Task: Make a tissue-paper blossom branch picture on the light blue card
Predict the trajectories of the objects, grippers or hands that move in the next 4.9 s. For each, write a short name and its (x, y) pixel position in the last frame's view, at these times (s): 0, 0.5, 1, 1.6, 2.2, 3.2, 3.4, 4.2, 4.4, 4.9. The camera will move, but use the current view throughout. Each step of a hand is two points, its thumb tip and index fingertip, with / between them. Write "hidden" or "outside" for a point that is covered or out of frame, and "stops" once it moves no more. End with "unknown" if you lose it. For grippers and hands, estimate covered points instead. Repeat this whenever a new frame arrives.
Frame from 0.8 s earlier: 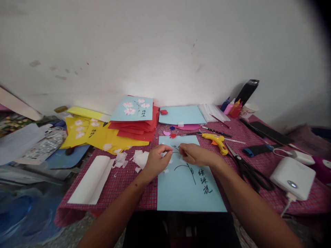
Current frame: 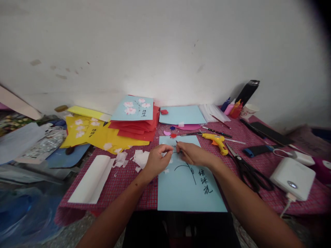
thin wooden-handled craft tool: (187, 156) (190, 149) (194, 144) (193, 144) (192, 142) (190, 140) stops
small pale pink tissue square: (164, 154) (173, 151) (168, 147) (167, 145) (170, 147) (170, 147) (170, 148) stops
left hand: (171, 152)/(174, 151) (176, 157)/(176, 146) (169, 147)/(167, 147) (168, 146)/(168, 144) (170, 146)/(172, 144) (169, 146)/(170, 143) (170, 147)/(171, 144) (173, 149)/(176, 150) stops
right hand: (185, 157)/(180, 154) (179, 151)/(179, 148) (183, 138)/(177, 134) (176, 144)/(174, 144) (177, 143)/(176, 144) (179, 143)/(177, 142) (178, 142)/(177, 142) (179, 143)/(177, 143) stops

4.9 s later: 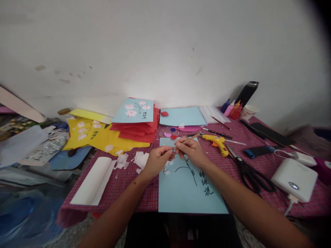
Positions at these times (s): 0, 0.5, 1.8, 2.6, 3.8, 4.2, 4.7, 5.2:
thin wooden-handled craft tool: (188, 140) (193, 136) (189, 139) (189, 138) (191, 140) (188, 146) stops
small pale pink tissue square: (173, 150) (165, 153) (165, 153) (165, 153) (165, 153) hidden hidden hidden
small pale pink tissue square: hidden hidden (145, 160) (147, 158) (167, 140) (172, 144) stops
left hand: (173, 151)/(176, 151) (161, 142)/(162, 140) (135, 166)/(139, 164) (148, 163)/(148, 161) (169, 142)/(168, 141) (173, 146)/(171, 147) (172, 144)/(171, 149) (171, 143)/(173, 145)
right hand: (178, 143)/(177, 147) (186, 135)/(184, 140) (181, 139)/(181, 145) (181, 139)/(181, 144) (184, 138)/(180, 136) (177, 145)/(175, 141) (178, 142)/(176, 148) (177, 144)/(177, 149)

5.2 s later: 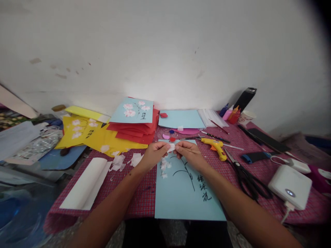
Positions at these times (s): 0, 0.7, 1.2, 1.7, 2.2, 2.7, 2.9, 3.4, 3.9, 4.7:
thin wooden-handled craft tool: (188, 151) (187, 152) (186, 152) (186, 152) (185, 152) (186, 150) (186, 149) (187, 148) (191, 145) (192, 142)
right hand: (177, 147)/(176, 152) (176, 150)/(176, 150) (174, 150)/(178, 153) (175, 151)/(175, 150) (174, 151)/(176, 153) (173, 153)/(177, 157) (174, 153)/(177, 157) (179, 148)/(175, 144) (181, 142)/(175, 146) (185, 138)/(179, 142)

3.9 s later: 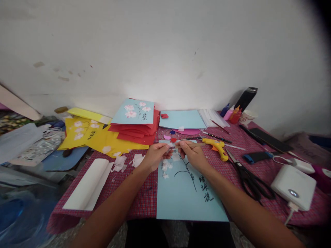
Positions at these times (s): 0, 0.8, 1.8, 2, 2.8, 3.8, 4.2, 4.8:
thin wooden-handled craft tool: (192, 145) (193, 142) (191, 142) (189, 141) (189, 141) (181, 154) (186, 152) (196, 146)
small pale pink tissue square: (170, 145) (170, 147) (174, 150) (174, 149) (174, 150) (168, 155) hidden hidden
small pale pink tissue square: (176, 157) (176, 157) (176, 157) (176, 157) (176, 157) (176, 157) (175, 153) (167, 147)
left hand: (171, 145)/(173, 147) (173, 150)/(176, 146) (175, 150)/(176, 150) (175, 149)/(176, 148) (175, 150)/(176, 149) (161, 148)/(166, 144) (171, 152)/(172, 147) (169, 145)/(167, 145)
right hand: (182, 142)/(176, 147) (186, 139)/(180, 143) (181, 145)/(179, 145) (181, 145)/(179, 145) (180, 143)/(180, 147) (180, 156)/(177, 153) (179, 152)/(178, 148) (187, 141)/(179, 137)

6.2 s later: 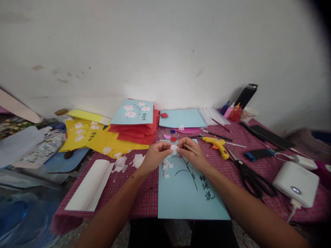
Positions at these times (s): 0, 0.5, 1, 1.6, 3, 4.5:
thin wooden-handled craft tool: (189, 149) (192, 146) (193, 147) (191, 147) (192, 143) (191, 140)
small pale pink tissue square: hidden hidden hidden (175, 150) (176, 157) (176, 157)
left hand: (173, 151)/(173, 146) (177, 156)/(179, 150) (171, 148)/(173, 146) (170, 146)/(168, 143) (172, 149)/(171, 142) (171, 147)/(171, 142)
right hand: (178, 150)/(180, 147) (180, 147)/(182, 144) (179, 149)/(181, 145) (178, 150)/(181, 147) (181, 142)/(177, 147) (179, 146)/(179, 145)

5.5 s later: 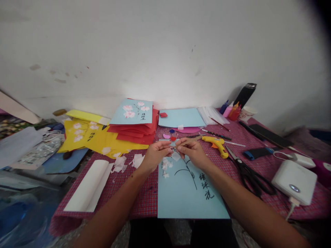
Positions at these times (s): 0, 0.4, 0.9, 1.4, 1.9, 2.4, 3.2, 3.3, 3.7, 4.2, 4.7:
thin wooden-handled craft tool: (189, 141) (188, 141) (188, 140) (189, 140) (180, 153) (183, 151) (186, 158) (186, 159) (189, 151) (195, 146) (192, 142)
small pale pink tissue square: (173, 147) (173, 147) (173, 148) (169, 146) (166, 153) (166, 153) hidden hidden hidden hidden hidden
small pale pink tissue square: (176, 156) (176, 156) (176, 156) (176, 156) (176, 155) (176, 155) (173, 148) (173, 148) (173, 149) (172, 147) (170, 145)
left hand: (173, 150)/(172, 143) (173, 150)/(172, 143) (174, 150)/(173, 144) (169, 147)/(169, 141) (163, 146)/(168, 142) (162, 147)/(167, 142) (174, 153)/(174, 145) (174, 153)/(174, 145) (174, 152)/(174, 144) (172, 148)/(171, 148) (171, 147)/(170, 147)
right hand: (178, 146)/(177, 144) (178, 146)/(177, 145) (178, 143)/(178, 148) (183, 139)/(181, 142) (180, 155)/(178, 151) (180, 153)/(178, 150) (177, 153)/(177, 151) (176, 153)/(176, 152) (178, 150)/(179, 146) (182, 143)/(179, 141) (182, 143)/(177, 143)

